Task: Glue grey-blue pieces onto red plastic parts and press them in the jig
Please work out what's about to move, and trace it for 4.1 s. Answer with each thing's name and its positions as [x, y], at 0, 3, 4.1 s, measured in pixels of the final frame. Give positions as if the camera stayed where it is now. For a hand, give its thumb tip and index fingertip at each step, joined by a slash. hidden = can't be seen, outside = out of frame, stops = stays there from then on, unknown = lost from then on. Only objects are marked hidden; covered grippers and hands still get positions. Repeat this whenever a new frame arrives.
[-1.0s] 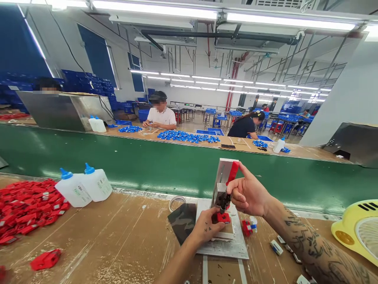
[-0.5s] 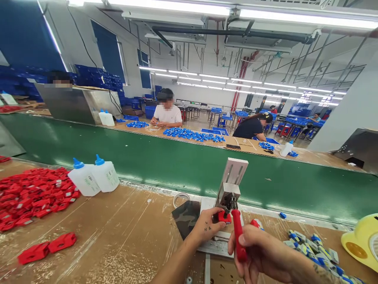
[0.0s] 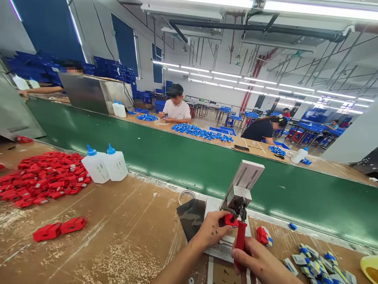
red-handled press lever: [240, 241] [233, 231] [233, 231]
red plastic part: [73, 225] [294, 275] [271, 258]
left hand: [230, 228]/[234, 222] outside/[224, 272] outside/[234, 274]
right hand: [228, 246]/[236, 258] outside outside

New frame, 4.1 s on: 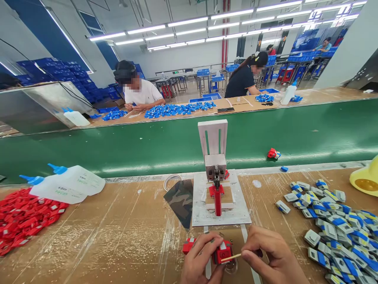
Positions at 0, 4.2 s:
red plastic part: [223, 252] [216, 245]
left hand: [221, 261]/[223, 240] [216, 252]/[213, 225]
right hand: [241, 251]/[242, 262] [222, 233]/[216, 225]

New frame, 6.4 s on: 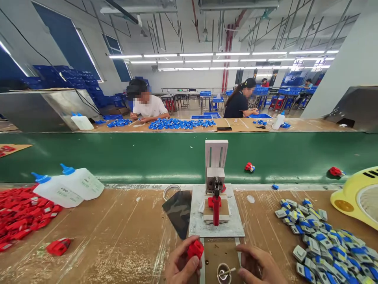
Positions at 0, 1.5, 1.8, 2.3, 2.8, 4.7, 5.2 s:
wooden glue stick: [228, 272] [222, 265] [230, 267] [225, 259] [225, 263] hidden hidden
red plastic part: [195, 251] hidden [202, 264] [209, 268] [210, 269] hidden [224, 271]
grey-blue plastic piece: hidden hidden hidden hidden hidden [236, 272] [231, 260]
right hand: [235, 266]/[231, 252] [233, 253]/[233, 270] [235, 257]/[238, 274] [235, 247]/[237, 265] [234, 253]/[235, 272] outside/[222, 259] [228, 275]/[220, 243]

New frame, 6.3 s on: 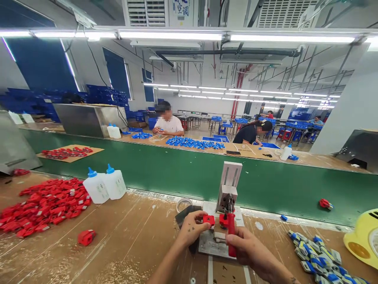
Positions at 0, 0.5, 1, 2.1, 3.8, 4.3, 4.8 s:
red-handled press lever: [232, 235] [244, 220] [241, 232] [238, 238] [230, 224] stops
red plastic part: [209, 220] [227, 218] stops
red plastic part: [87, 237] [87, 237] [87, 237] [87, 237] [212, 274] [215, 276] [218, 279]
left hand: [209, 224]/[210, 217] [227, 223]/[228, 215] [227, 223]/[228, 217] [226, 224]/[229, 219] outside/[215, 260] unknown
right hand: [224, 228]/[227, 235] [242, 211]/[245, 232] [237, 230]/[242, 243] [235, 240]/[230, 252] unknown

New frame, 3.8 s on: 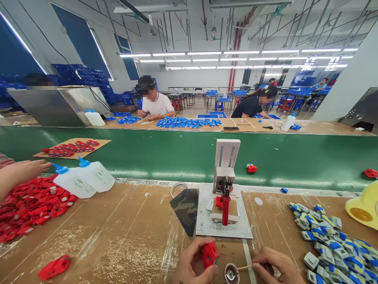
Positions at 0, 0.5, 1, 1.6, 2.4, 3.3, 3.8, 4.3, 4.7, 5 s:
red plastic part: [210, 255] [213, 257] [217, 261] [218, 262] hidden hidden hidden hidden [237, 279] [232, 270]
grey-blue plastic piece: hidden hidden hidden hidden hidden [296, 245] [261, 275] outside [247, 276] [243, 266]

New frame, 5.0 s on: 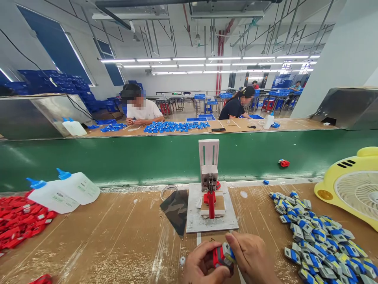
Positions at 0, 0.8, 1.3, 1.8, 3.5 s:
red-handled press lever: [211, 205] [211, 205] [215, 215] [220, 206] [211, 206]
red plastic part: [217, 256] [205, 231] [193, 202] [208, 198] [208, 198]
red plastic part: [41, 280] [41, 280] [41, 280] [41, 280] [186, 253]
left hand: [224, 273]/[222, 247] [211, 243]/[208, 222] [195, 209]/[197, 202] [211, 206]/[212, 196] [191, 255]/[190, 235]
right hand: [230, 233]/[230, 256] [208, 233]/[206, 243] [207, 209]/[216, 214] [217, 200]/[226, 210] [227, 257]/[223, 252]

